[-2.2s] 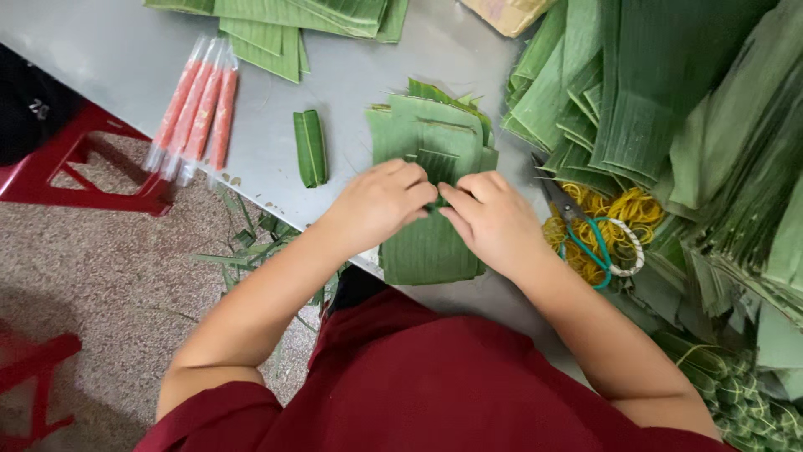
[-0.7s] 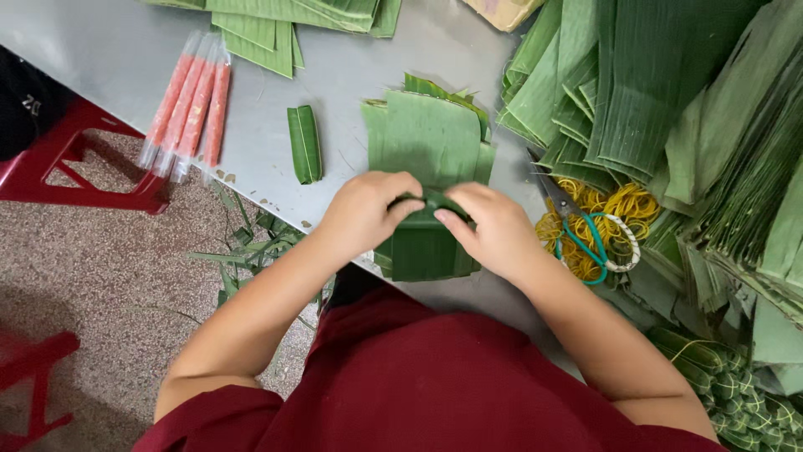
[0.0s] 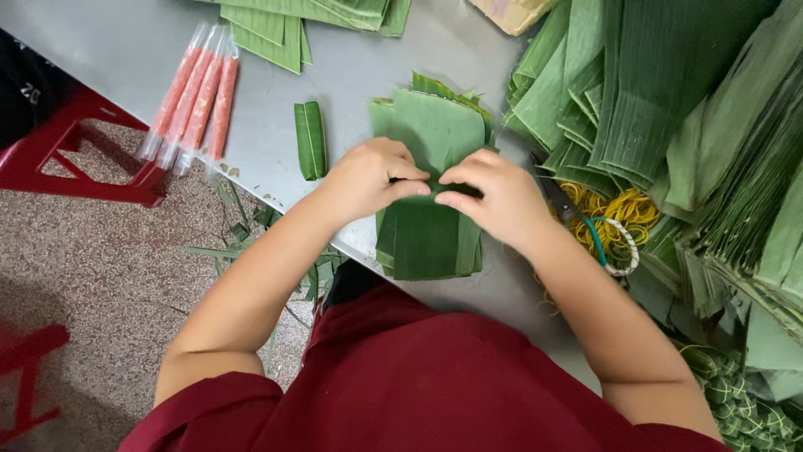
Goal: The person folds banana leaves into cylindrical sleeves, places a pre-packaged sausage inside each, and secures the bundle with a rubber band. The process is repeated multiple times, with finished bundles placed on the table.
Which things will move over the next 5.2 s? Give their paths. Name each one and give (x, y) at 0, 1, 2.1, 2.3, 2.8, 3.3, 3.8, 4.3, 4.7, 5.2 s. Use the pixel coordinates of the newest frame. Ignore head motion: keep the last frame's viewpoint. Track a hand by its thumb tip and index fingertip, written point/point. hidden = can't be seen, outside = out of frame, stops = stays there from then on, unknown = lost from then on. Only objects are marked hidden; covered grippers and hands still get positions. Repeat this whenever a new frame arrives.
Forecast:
rolled banana leaf bundle: (433, 186) (431, 151) (434, 221) (445, 243) (441, 261) (436, 256) (433, 248) (472, 245) (474, 283) (457, 252)
left hand: (426, 195)/(424, 180) (423, 166)/(422, 142) (437, 238)/(441, 179) (430, 283)/(438, 179) (430, 259)/(452, 206) (423, 253)/(467, 251) (439, 298)/(428, 193) (434, 277)/(469, 225) (467, 314)/(473, 235) (459, 300)/(451, 202)
right hand: (439, 204)/(443, 182) (453, 170)/(442, 143) (434, 272)/(428, 215) (448, 281)/(450, 201) (425, 275)/(424, 233) (423, 269)/(426, 244) (482, 288)/(437, 209) (480, 238)/(468, 226) (485, 241)/(459, 233) (541, 219)/(544, 216)

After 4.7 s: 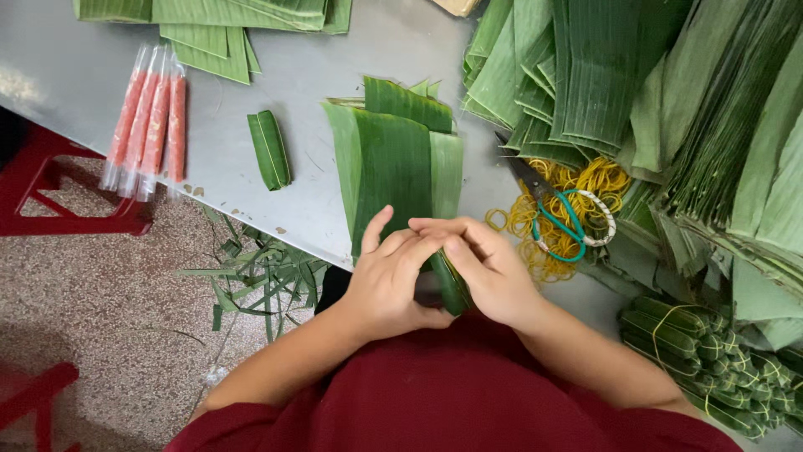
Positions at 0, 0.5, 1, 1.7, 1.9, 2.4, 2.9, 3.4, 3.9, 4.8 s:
rolled banana leaf bundle: (448, 279) (427, 249) (416, 273) (385, 210) (354, 199) (414, 237) (406, 284) (228, 161) (233, 147) (233, 147)
yellow rubber band: hidden hidden (453, 239) (395, 250) (415, 244) (415, 249) (424, 297) hidden hidden hidden
small green banana leaf piece: (394, 176) (394, 176) (394, 176) (394, 176) (394, 176) (394, 176) (394, 176) (394, 176) (397, 187) (315, 242)
left hand: (447, 310)/(439, 231) (437, 297)/(414, 200) (407, 323)/(436, 218) (369, 232)/(394, 172) (383, 228)/(315, 149) (435, 277)/(391, 183) (395, 344)/(425, 227) (257, 202)/(199, 127) (362, 213)/(354, 194) (369, 211)/(373, 188)
right hand: (453, 236)/(428, 230) (512, 204)/(514, 201) (464, 232)/(449, 242) (423, 292)/(428, 280) (486, 291)/(472, 288) (438, 274)/(409, 251) (441, 250)/(409, 243) (405, 289)/(388, 240) (447, 227)/(448, 222) (408, 271)/(408, 269)

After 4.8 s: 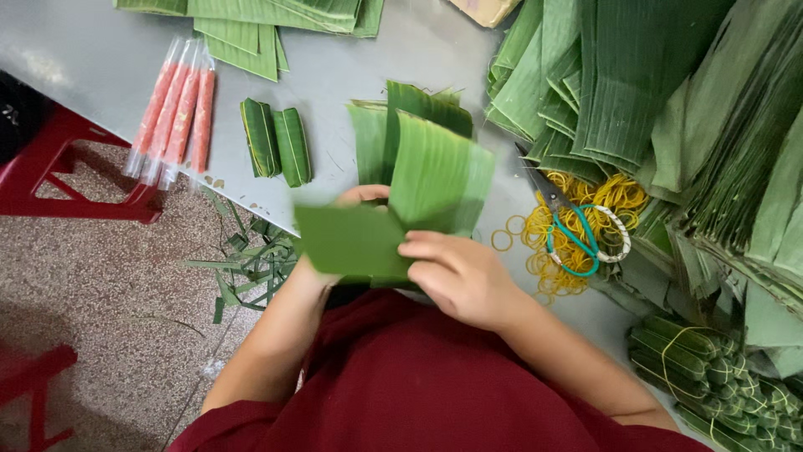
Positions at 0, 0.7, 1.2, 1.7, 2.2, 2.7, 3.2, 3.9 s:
banana leaf wrapper: (439, 176) (411, 182) (466, 157) (466, 157) (466, 157) (466, 157) (466, 157) hidden
small green banana leaf piece: (351, 241) (497, 154) (436, 166) (445, 168) (361, 140) (291, 117) (247, 135) (321, 104)
large pale banana leaf: hidden hidden outside outside (459, 83) (470, 106) (549, 94) (450, 104)
left hand: (384, 213)/(389, 190) (408, 232)/(368, 170) (423, 226)/(447, 181) (425, 211)/(453, 192) (387, 153)/(388, 125) (334, 144)/(352, 124) (291, 138)/(299, 100) (367, 128)/(374, 117)
right hand: (420, 274)/(421, 273) (487, 192)/(492, 191) (715, 215)/(755, 197) outside (444, 256)/(443, 251) (521, 186)/(511, 185) (557, 179)/(559, 164) (494, 213)/(487, 191)

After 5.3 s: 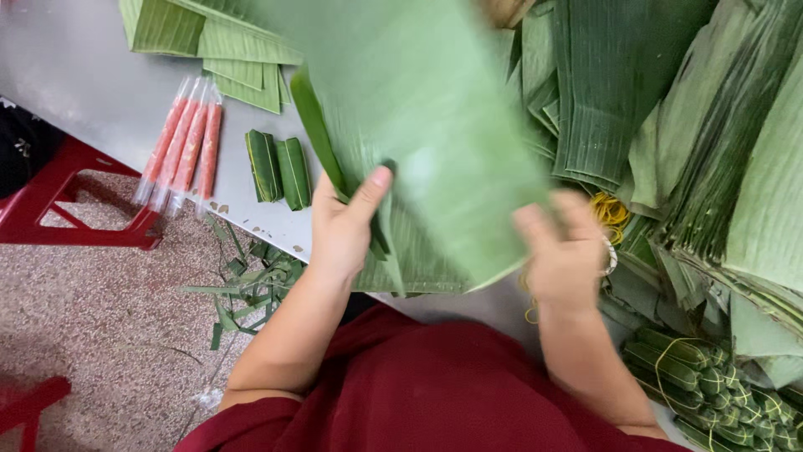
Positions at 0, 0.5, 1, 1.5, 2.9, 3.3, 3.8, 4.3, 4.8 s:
small green banana leaf piece: (324, 144) (295, 178) (326, 189) (328, 189) (306, 179) (306, 180) (305, 181) (304, 182) (323, 158)
large pale banana leaf: (433, 138) (442, 164) (442, 164) (442, 164) (430, 78) (423, 275) (686, 105) (491, 24) (497, 18)
long pale banana leaf strip: hidden (321, 130) (353, 148) (354, 148) (313, 102) (148, 85) (154, 238) (340, 115) (382, 104)
dark green banana leaf strip: hidden hidden hidden hidden hidden (215, 166) (115, 231) (355, 204) (367, 174)
stack of dark banana leaves: (615, 88) (622, 73) (637, 76) (736, 99) hidden hidden hidden hidden hidden
left hand: (375, 174)/(366, 152) (337, 218)/(363, 192) (353, 215)/(382, 209) (355, 210)/(381, 208) (366, 196)/(370, 160) (306, 193)/(311, 157) (128, 202)/(134, 180) (354, 208)/(378, 190) (381, 222)/(389, 200)
right hand: (532, 204)/(546, 180) (595, 156)/(594, 129) (567, 164)/(603, 113) (772, 145)/(786, 133) (443, 227)/(434, 203) (460, 197)/(434, 177) (597, 171)/(597, 156) outside (500, 38)/(511, 34)

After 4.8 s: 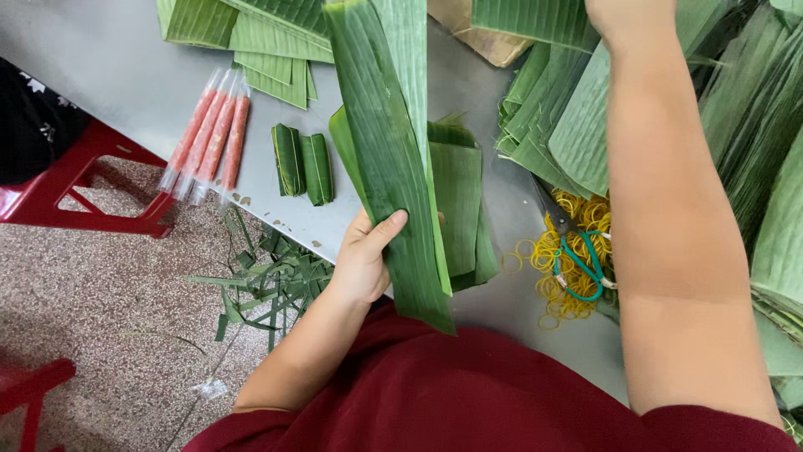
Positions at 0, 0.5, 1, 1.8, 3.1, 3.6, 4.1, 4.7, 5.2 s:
pink sausage in plastic: (188, 131) (188, 131) (188, 131) (202, 90) (440, 242) (445, 238) hidden hidden hidden
large pale banana leaf: (529, 19) (550, 16) hidden hidden hidden hidden hidden hidden hidden
long pale banana leaf strip: (408, 100) (461, 245) (454, 214) (443, 163) (443, 163) (443, 163) (442, 162) (448, 146) (437, 171)
dark green banana leaf strip: (389, 169) (432, 263) (443, 293) (440, 211) (447, 214) (449, 209) (446, 219) hidden hidden
left hand: (403, 218)/(411, 196) (428, 210)/(447, 210) (461, 272)/(457, 267) (209, 109)/(192, 103) (410, 237)/(400, 244) (428, 252)/(430, 232) (439, 232)/(438, 213) (437, 185)/(433, 170) (435, 274)/(443, 245)
right hand: (532, 40)/(543, 36) (464, 210)/(447, 192) (455, 255)/(482, 240) (433, 256)/(412, 233) (465, 247)/(483, 256) (461, 259)/(458, 236) (454, 232)/(457, 212) (455, 192)/(457, 173) (453, 214)/(453, 185)

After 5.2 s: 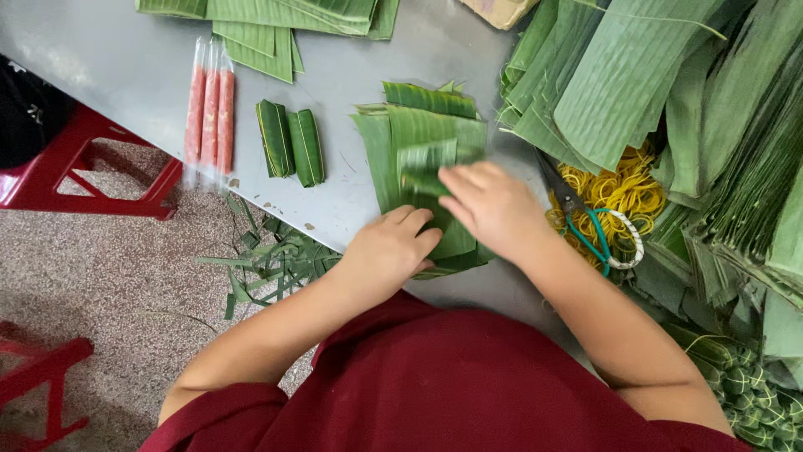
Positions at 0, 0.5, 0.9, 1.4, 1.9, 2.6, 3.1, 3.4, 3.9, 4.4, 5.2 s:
banana leaf wrapper: (433, 138) (436, 151) (435, 150) (434, 162) (431, 160) (431, 139) (433, 194) (424, 213) (448, 244) (447, 269) (465, 291)
long pale banana leaf strip: (427, 158) (426, 185) (428, 183) (438, 176) hidden hidden hidden hidden hidden hidden hidden
left hand: (427, 266)/(434, 236) (419, 261)/(428, 223) (425, 221)/(430, 201) (424, 225)/(426, 200) (427, 189)/(430, 171) (427, 164)/(431, 110) (435, 214)/(443, 165) (425, 230)/(434, 193) (437, 303)/(435, 189) (444, 279)/(456, 223) (446, 328)/(473, 243)
right hand: (445, 203)/(445, 173) (446, 265)/(443, 199) (449, 217)/(447, 198) (440, 226)/(442, 197) (440, 204)/(440, 177) (443, 164)/(447, 124) (454, 208)/(454, 142) (442, 265)/(446, 200) (459, 291)/(457, 225) (437, 288)/(438, 253) (484, 251)/(467, 243)

